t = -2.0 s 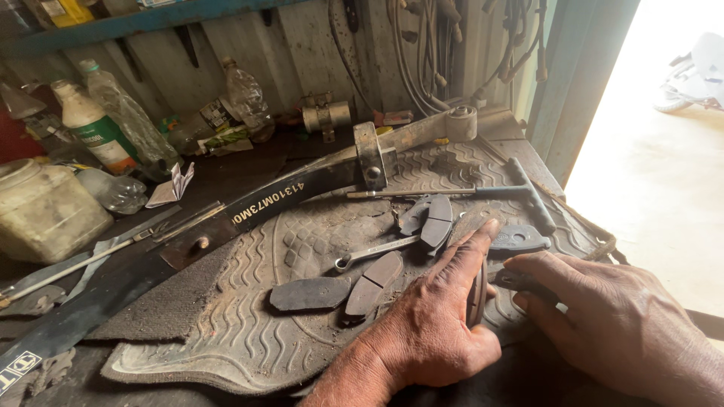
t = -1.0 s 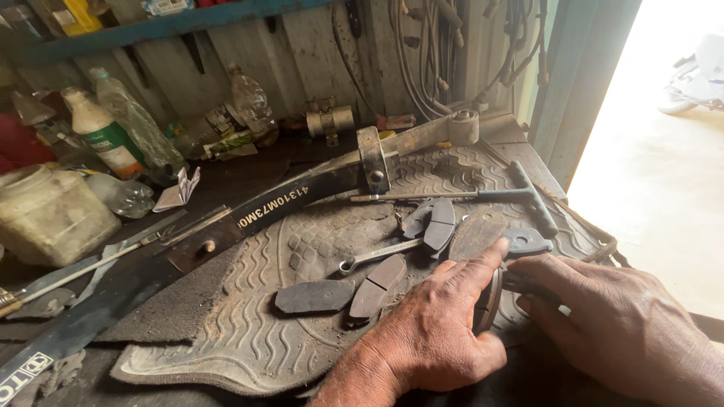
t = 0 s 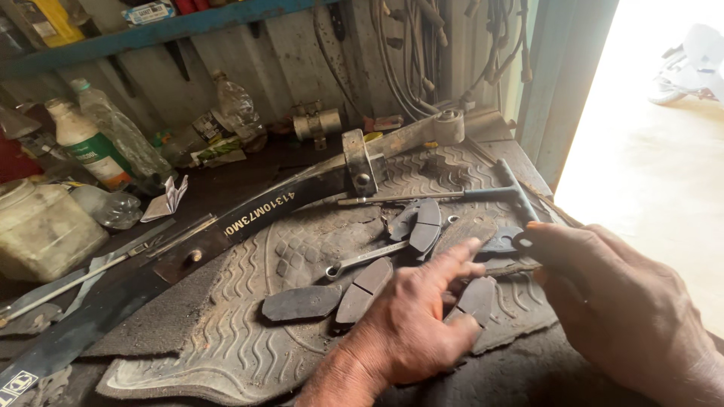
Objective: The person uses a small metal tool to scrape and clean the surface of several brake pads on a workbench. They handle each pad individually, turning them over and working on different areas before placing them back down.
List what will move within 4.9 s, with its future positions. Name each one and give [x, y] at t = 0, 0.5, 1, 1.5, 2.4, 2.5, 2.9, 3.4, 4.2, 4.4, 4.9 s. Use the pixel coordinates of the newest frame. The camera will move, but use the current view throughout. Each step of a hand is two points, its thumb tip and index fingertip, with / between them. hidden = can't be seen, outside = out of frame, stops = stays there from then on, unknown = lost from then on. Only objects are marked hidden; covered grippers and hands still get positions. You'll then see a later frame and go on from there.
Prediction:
dark grooved brake pad: [473, 308] [461, 311] [462, 302] [450, 293] [465, 291] [465, 290] [472, 290] [470, 289] [465, 287] [467, 286] [465, 294]
small flat metal scraper blade: [536, 249] [520, 244] [506, 265] [501, 272] [498, 265] [489, 277] [506, 265] [504, 265] [503, 264] [498, 270] [490, 280]
left hand: [467, 326]/[468, 238] [470, 357]/[454, 294] [456, 298]/[459, 296] [476, 306]/[454, 287] [469, 294]/[451, 291] [470, 295]/[452, 292] [480, 292]/[459, 295] [469, 295]/[453, 295] [466, 305]/[450, 299] [467, 303]/[450, 301] [469, 303]/[449, 307]
right hand: [539, 275]/[537, 230] [534, 273]/[521, 218] [516, 289]/[497, 252] [518, 293]/[494, 258] [514, 289]/[504, 262] [507, 302]/[494, 268] [520, 291]/[509, 267] [516, 293]/[504, 262] [524, 297]/[503, 254] [509, 294]/[488, 260] [515, 309]/[499, 269]

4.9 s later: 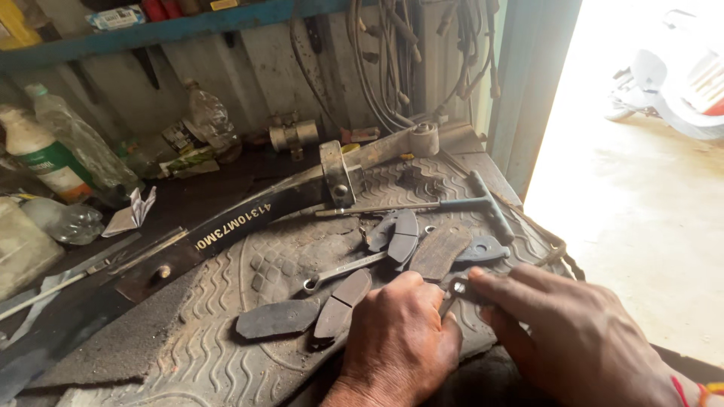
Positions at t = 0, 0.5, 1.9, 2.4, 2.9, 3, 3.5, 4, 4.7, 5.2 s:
dark grooved brake pad: [447, 305] [449, 304] [440, 311] [435, 318] [434, 319] [441, 321] [436, 319] [432, 317] [438, 320] [441, 316]
small flat metal scraper blade: [471, 291] [472, 291] [481, 273] [463, 299] [459, 292] [469, 297] [466, 293] [442, 314] [476, 288] [502, 263]
left hand: [451, 315]/[432, 318] [452, 311]/[440, 313] [443, 335]/[424, 335] [443, 332]/[420, 335] [439, 331]/[419, 334] [443, 338]/[418, 344] [450, 335]/[422, 337] [440, 333]/[416, 336] [443, 336]/[416, 340] [443, 337]/[421, 335]
right hand: [494, 319]/[479, 280] [493, 315]/[476, 276] [503, 299]/[489, 266] [489, 333]/[464, 301] [493, 330]/[462, 288] [480, 324]/[463, 285] [482, 318]/[466, 282] [475, 339]/[456, 302] [481, 310]/[463, 276] [521, 289]/[509, 267]

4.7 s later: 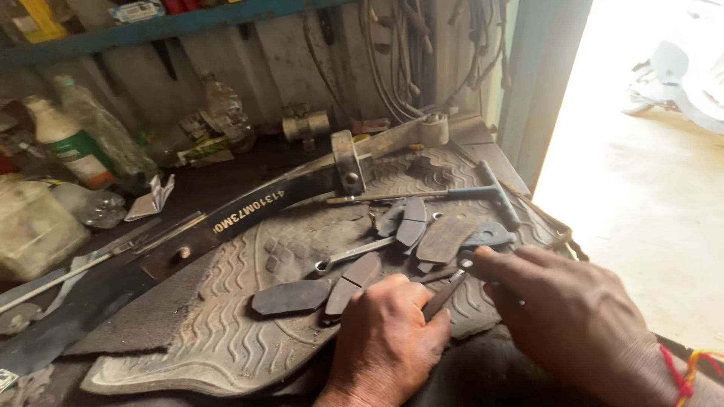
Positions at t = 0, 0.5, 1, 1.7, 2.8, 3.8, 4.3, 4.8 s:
dark grooved brake pad: [440, 298] [443, 295] [442, 296] [442, 300] [445, 299] [426, 296] [445, 302] [462, 312]
small flat metal scraper blade: [477, 268] [505, 245] [491, 257] [475, 261] [474, 264] [460, 290] [495, 300] [518, 271]
left hand: [445, 313]/[419, 317] [445, 314]/[423, 312] [444, 318]/[419, 315] [451, 316]/[420, 320] [452, 315]/[422, 316] [438, 288]/[410, 231] [458, 297]/[440, 269] [479, 329]/[454, 300]
right hand: [482, 289]/[465, 257] [523, 270]/[511, 249] [517, 285]/[498, 257] [506, 290]/[483, 255] [496, 292]/[474, 260] [497, 320]/[474, 293] [506, 330]/[485, 305] [539, 294]/[526, 262]

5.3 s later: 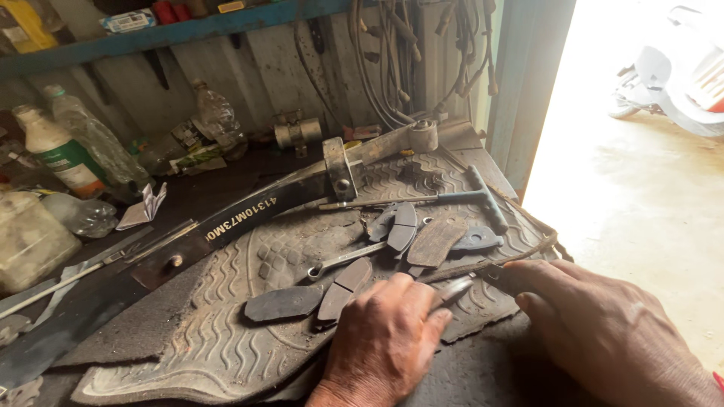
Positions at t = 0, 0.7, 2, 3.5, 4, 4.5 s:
small flat metal scraper blade: [500, 277] [463, 278] [467, 282] [456, 288] [462, 297] [462, 298]
right hand: [535, 305]/[515, 272] [495, 299]/[463, 264] [506, 306]/[476, 280] [487, 331]/[467, 290] [509, 349]/[482, 298] [533, 342]/[484, 285]

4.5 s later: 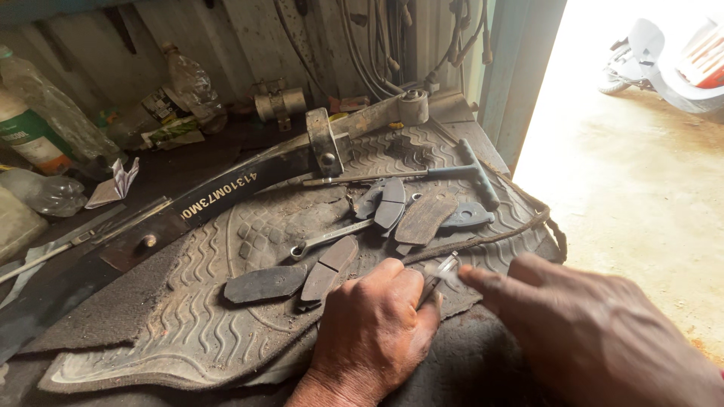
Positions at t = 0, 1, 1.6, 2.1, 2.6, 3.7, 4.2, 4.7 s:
small flat metal scraper blade: [448, 276] [459, 275] [458, 251] [455, 253] [464, 239] [444, 240] [442, 237] [444, 244]
right hand: [519, 319]/[471, 262] [514, 310]/[475, 263] [511, 278]/[463, 244] [521, 291]/[486, 252] [507, 276]/[466, 242] [497, 270]/[445, 225] [487, 266]/[437, 221] [489, 270]/[442, 228]

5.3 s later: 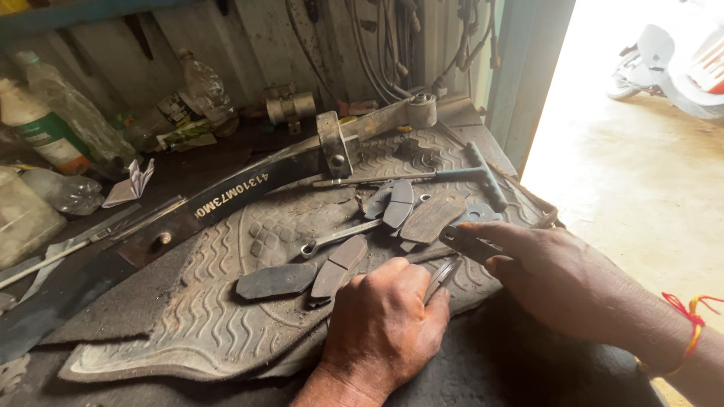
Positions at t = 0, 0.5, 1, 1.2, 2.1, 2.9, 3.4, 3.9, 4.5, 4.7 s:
dark grooved brake pad: [439, 282] [434, 288] [434, 282] [434, 284] [386, 266] [412, 246] stops
small flat metal scraper blade: [467, 244] [446, 266] [459, 244] [463, 248] [454, 247] [454, 249] [437, 211] [433, 221] [440, 296] [446, 246]
left hand: [444, 293]/[418, 302] [443, 288]/[416, 299] [437, 302]/[413, 296] [433, 305]/[405, 303] [352, 221]/[372, 230] [397, 195]/[418, 212] [395, 193]/[416, 212] [391, 191]/[413, 206] [386, 189]/[407, 208] [388, 190]/[407, 213]
right hand: [488, 262]/[466, 223] [471, 292]/[438, 244] [488, 271]/[465, 232] [484, 273]/[468, 233] [481, 267]/[465, 243] [475, 280]/[470, 247] [454, 234]/[430, 191] [461, 250]/[437, 216] [466, 322]/[433, 282] [470, 274]/[442, 240]

